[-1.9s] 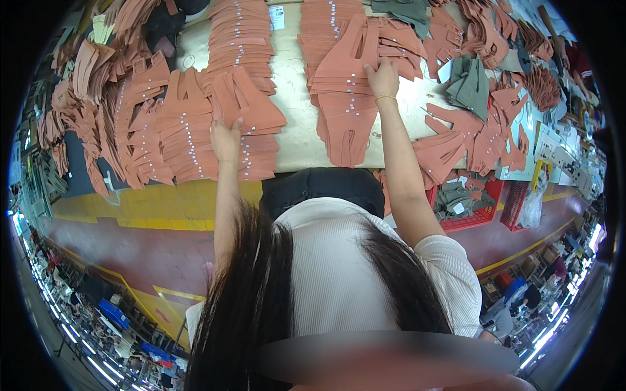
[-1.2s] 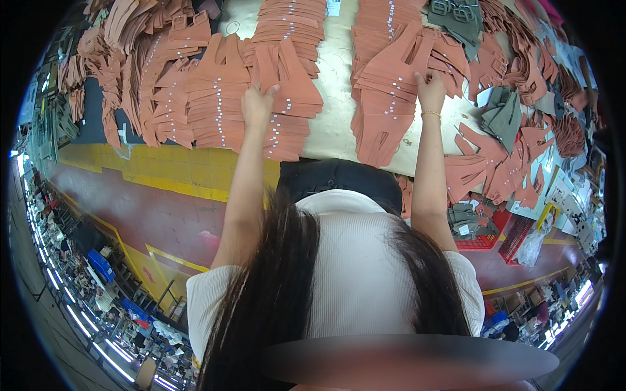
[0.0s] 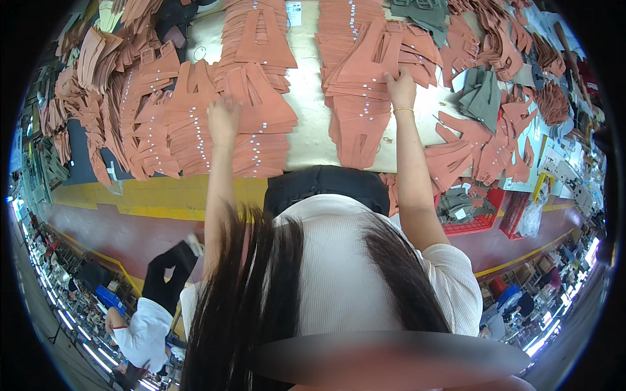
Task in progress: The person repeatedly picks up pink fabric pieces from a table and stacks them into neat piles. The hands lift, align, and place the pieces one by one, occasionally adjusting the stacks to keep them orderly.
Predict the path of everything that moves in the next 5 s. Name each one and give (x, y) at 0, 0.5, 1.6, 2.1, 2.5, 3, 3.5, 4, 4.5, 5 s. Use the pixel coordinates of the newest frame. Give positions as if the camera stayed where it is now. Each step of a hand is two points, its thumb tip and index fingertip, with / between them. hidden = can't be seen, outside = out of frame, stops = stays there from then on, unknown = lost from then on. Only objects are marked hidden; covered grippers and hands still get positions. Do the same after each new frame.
pink slotted fabric piece: (370, 62) (353, 43) (268, 94) (242, 82) (204, 86) (198, 87) stops
pink slotted fabric piece: (260, 101) (259, 103) (256, 97) (235, 84) (197, 87) stops
pink slotted fabric piece: hidden hidden (364, 68) (356, 60) (366, 66) (401, 54) (399, 49) (373, 65) (351, 28) (284, 9)
left hand: (240, 103)/(227, 95) (247, 118)/(235, 110) (243, 118)/(243, 118) (236, 83)/(237, 77) (183, 92)/(182, 88) (179, 100)/(178, 94) (175, 103)/(161, 100) (249, 119)/(237, 115) (246, 117)/(235, 119) (251, 58)/(240, 56)
right hand: (385, 74)/(395, 73) (370, 48)/(376, 42) (290, 99)/(300, 92) (357, 70)/(362, 62) (375, 74)/(381, 70) (409, 67)/(415, 60) (409, 67)/(412, 65) (392, 75)/(403, 76) (378, 34)/(383, 34) (315, 17)/(321, 16)

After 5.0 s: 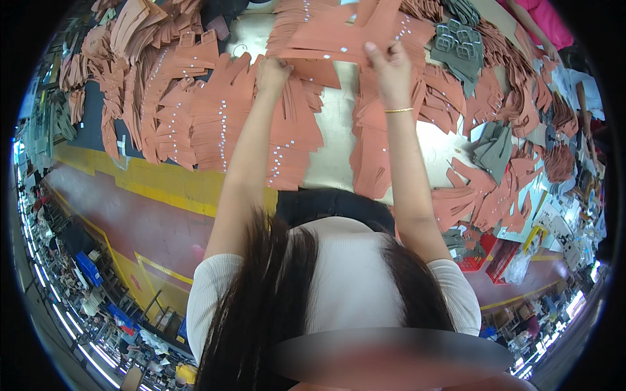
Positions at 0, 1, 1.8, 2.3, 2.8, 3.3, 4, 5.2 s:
pink slotted fabric piece: (313, 67) (304, 59) (228, 80) (227, 78) (227, 78) (227, 78) (227, 78) hidden
pink slotted fabric piece: (337, 31) (315, 60) (235, 81) (233, 80) (233, 80) (233, 80) (233, 80) hidden
pink slotted fabric piece: hidden (398, 110) (406, 95) (413, 96) (396, 100) (396, 98) (301, 110) (238, 73)
pink slotted fabric piece: (295, 122) (295, 122) (295, 122) (295, 122) (295, 122) (290, 114) (290, 113) (230, 72)
left hand: (290, 68)/(279, 64) (284, 61)/(281, 67) (213, 82)/(212, 79) (213, 84)/(204, 78) (276, 131)/(263, 120) (276, 129)/(268, 134) (254, 116)/(272, 127) (214, 76)/(213, 74)
right hand: (367, 49)/(372, 49) (331, 71)/(337, 73) (427, 97)/(427, 98) (432, 100)/(434, 98) (412, 114)/(416, 114) (411, 116)/(419, 118) (321, 116)/(326, 114) (409, 109)/(410, 111)

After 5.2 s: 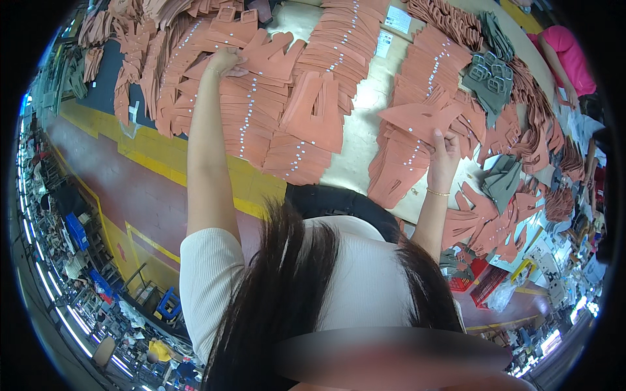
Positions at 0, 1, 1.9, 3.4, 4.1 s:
small bunch of pink fabric pieces: (423, 115) (418, 109) (420, 107) (418, 70) (418, 70)
left hand: (248, 57)/(246, 54) (295, 124)/(281, 113) (292, 121)/(282, 119) (283, 103)/(292, 117) (301, 127)/(296, 120)
right hand: (438, 130)/(439, 132) (431, 130)/(436, 132) (440, 114)/(446, 113) (343, 124)/(350, 120) (335, 136)/(341, 133)

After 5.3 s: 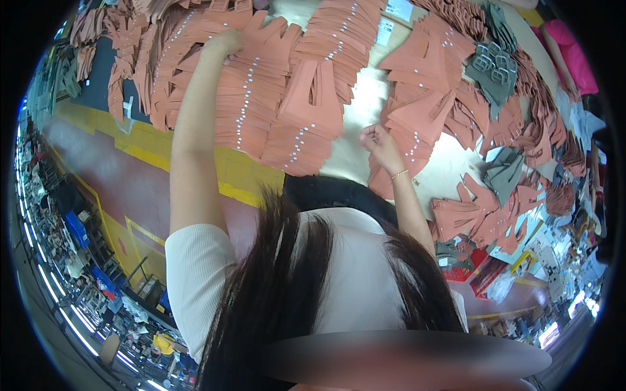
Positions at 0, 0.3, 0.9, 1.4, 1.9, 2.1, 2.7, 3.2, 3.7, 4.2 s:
pink slotted fabric piece: (423, 114) (423, 114) (423, 114) (423, 114) (333, 85) (320, 100) (321, 104) (281, 31) (267, 39) (267, 39)
pink slotted fabric piece: (312, 100) (312, 100) (312, 100) (312, 99) (312, 112) (309, 98) (311, 101) (273, 28) (261, 36) (261, 36)
left hand: (240, 45)/(234, 40) (259, 50)/(248, 46) (292, 106)/(276, 96) (290, 107)/(277, 98) (288, 102)/(285, 102) (280, 98)/(281, 101) (296, 108)/(293, 100) (250, 29)/(250, 24) (237, 38)/(237, 31) (282, 103)/(273, 86)
right hand: (362, 136)/(364, 136) (410, 131)/(409, 131) (433, 134)/(438, 131) (429, 130)/(439, 134) (362, 109)/(370, 107) (335, 111)/(344, 110) (338, 116)/(345, 117) (362, 127)/(363, 128) (366, 131)/(366, 130) (446, 140)/(447, 135)

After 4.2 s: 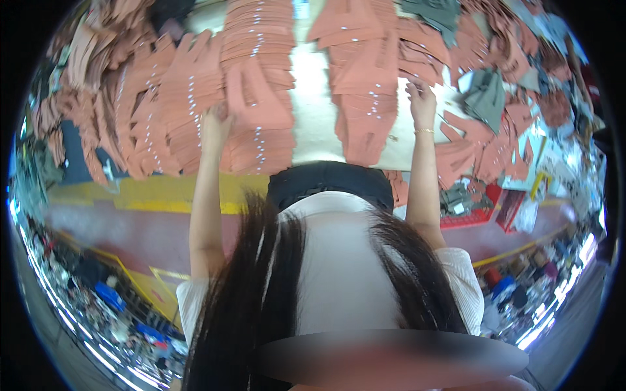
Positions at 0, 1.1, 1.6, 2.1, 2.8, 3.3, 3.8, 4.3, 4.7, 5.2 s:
pink slotted fabric piece: (370, 68) (252, 78) (264, 101) (209, 42) (198, 54) stops
pink slotted fabric piece: (256, 100) (260, 114) (254, 102) (201, 44) (192, 54) stops
pink slotted fabric piece: hidden (367, 71) (367, 71) (367, 71) (367, 71) (367, 71) (367, 71) (334, 70) (369, 92) (367, 93)
left hand: (232, 113)/(220, 101) (233, 113)/(237, 119) (240, 118)/(240, 118) (179, 54)/(179, 47) (177, 64)/(176, 65) (217, 90)/(208, 85) (239, 117)/(227, 109) (238, 118)/(240, 120) stops
right hand: (408, 84)/(408, 80) (284, 90)/(292, 86) (282, 114)/(290, 112) (311, 111)/(312, 111) (317, 111)/(318, 113) (395, 86)/(394, 83) (382, 86)/(397, 84) (360, 62)/(360, 62) (392, 95)/(397, 85) (385, 93)/(393, 92)

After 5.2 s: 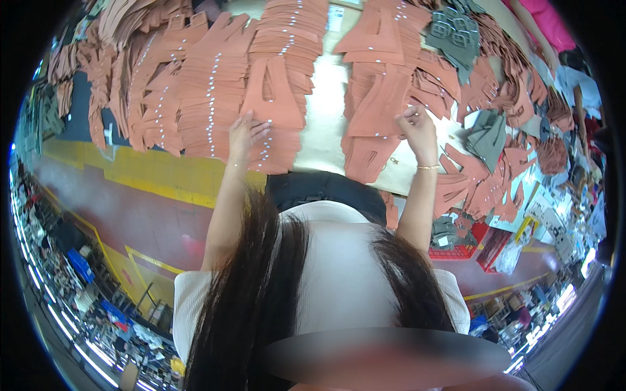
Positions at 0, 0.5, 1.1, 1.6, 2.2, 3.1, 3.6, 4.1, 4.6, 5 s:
pink slotted fabric piece: (379, 112) (268, 93) (278, 95) (235, 25) (231, 37) stops
pink slotted fabric piece: (271, 97) (271, 106) (269, 93) (228, 24) (224, 36) stops
pink slotted fabric piece: hidden (380, 109) (380, 109) (380, 109) (380, 109) (374, 113) (377, 106) (272, 80) (280, 104) (280, 101)
pink slotted fabric piece: hidden hidden hidden (271, 100) (271, 100) (271, 100) (273, 99) (274, 113) (268, 103) (268, 97)
left hand: (248, 111)/(256, 116) (235, 116)/(259, 118) (263, 106)/(261, 110) (214, 31)/(215, 34) (211, 48)/(204, 51) (237, 109)/(236, 106) (246, 114)/(241, 106) (256, 118)/(247, 111) (249, 113)/(252, 116) (263, 113)/(258, 107)
right hand: (397, 115)/(404, 116) (296, 100)/(302, 97) (302, 114)/(308, 115) (327, 121)/(327, 122) (332, 117)/(331, 118) (387, 110)/(402, 106) (393, 109)/(402, 107) (312, 88)/(304, 83) (299, 108)/(297, 106) (303, 109)/(302, 106)

